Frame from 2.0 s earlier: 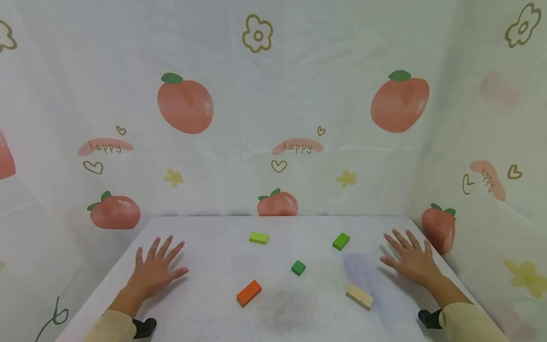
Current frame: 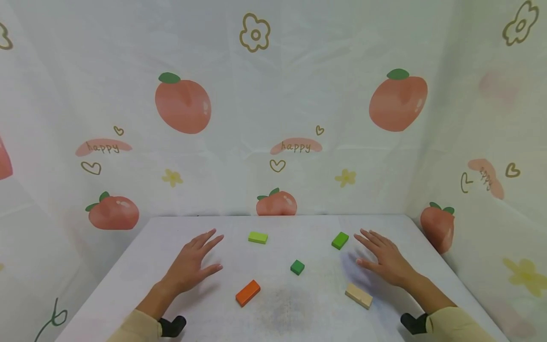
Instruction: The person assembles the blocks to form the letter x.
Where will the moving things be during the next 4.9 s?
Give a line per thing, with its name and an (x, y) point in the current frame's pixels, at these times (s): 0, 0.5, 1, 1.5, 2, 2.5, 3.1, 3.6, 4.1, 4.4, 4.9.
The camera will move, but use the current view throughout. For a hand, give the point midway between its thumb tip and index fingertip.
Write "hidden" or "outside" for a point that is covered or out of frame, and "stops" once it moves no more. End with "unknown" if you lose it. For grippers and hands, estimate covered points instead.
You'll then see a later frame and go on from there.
left hand: (219, 253) (224, 249) (230, 248) (236, 252) (246, 256) (254, 259) (264, 261) (273, 261) (282, 263) (285, 265) (290, 264)
right hand: (355, 251) (353, 250) (351, 251) (349, 254) (349, 262) (350, 270) (352, 280) (352, 288) (350, 293) (351, 295) (350, 297)

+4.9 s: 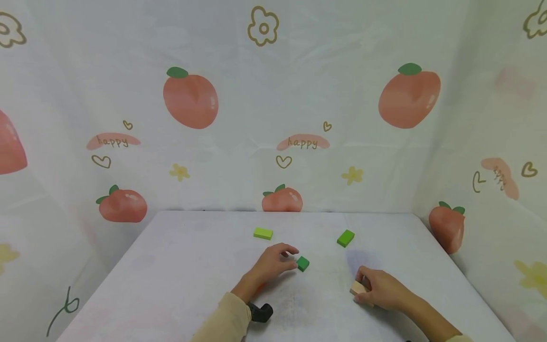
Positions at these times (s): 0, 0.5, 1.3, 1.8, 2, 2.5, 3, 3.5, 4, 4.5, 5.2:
natural wood rectangular block: (362, 294) (362, 294) (356, 291) (352, 285) (351, 282) (346, 273) (343, 268) (339, 265) (333, 263) (328, 262) (321, 265)
right hand: (355, 296) (355, 297) (351, 293) (347, 288) (346, 285) (342, 277) (336, 271) (333, 267) (328, 263) (322, 263) (315, 267)

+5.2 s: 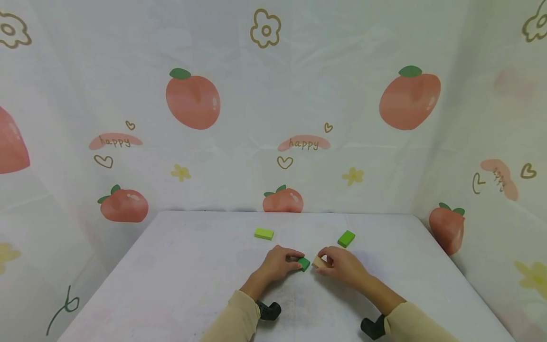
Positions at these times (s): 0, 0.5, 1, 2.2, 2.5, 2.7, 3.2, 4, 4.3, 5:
left hand: (301, 264) (301, 264) (301, 263) (301, 264) (301, 262) (302, 265) (306, 275) (308, 281) stops
right hand: (315, 267) (312, 270) (309, 272) (306, 272) (309, 267) (312, 264) (319, 262) (323, 261) (326, 258) (333, 251)

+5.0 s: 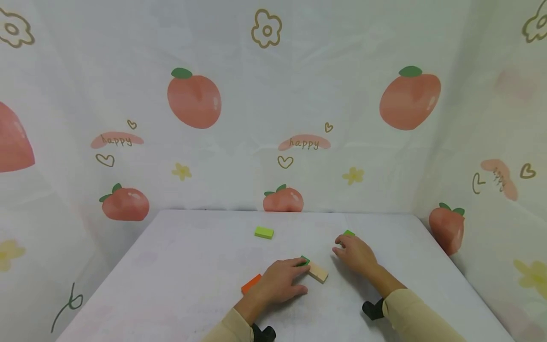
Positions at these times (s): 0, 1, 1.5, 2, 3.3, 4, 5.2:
green rectangular block: (347, 236) (344, 241) (345, 241) (344, 241) (344, 245) (340, 240) (329, 245)

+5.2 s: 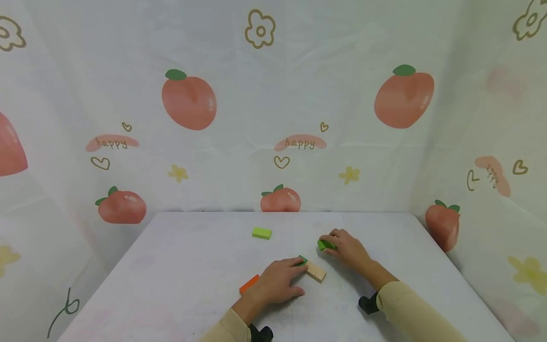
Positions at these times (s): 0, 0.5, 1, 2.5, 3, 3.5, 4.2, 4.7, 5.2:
green rectangular block: (326, 244) (321, 248) (317, 252) (311, 254) stops
right hand: (321, 249) (316, 253) (311, 257) (306, 258) stops

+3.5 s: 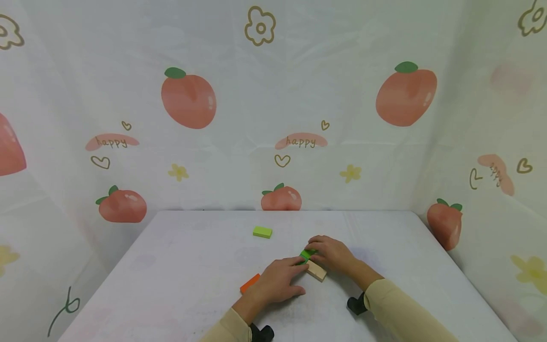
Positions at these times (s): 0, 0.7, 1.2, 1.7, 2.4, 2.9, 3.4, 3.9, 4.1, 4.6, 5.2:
left hand: (306, 281) (306, 281) (306, 282) (306, 281) (304, 280) (291, 265) (278, 251) (271, 245) (268, 242) (264, 239) (261, 237)

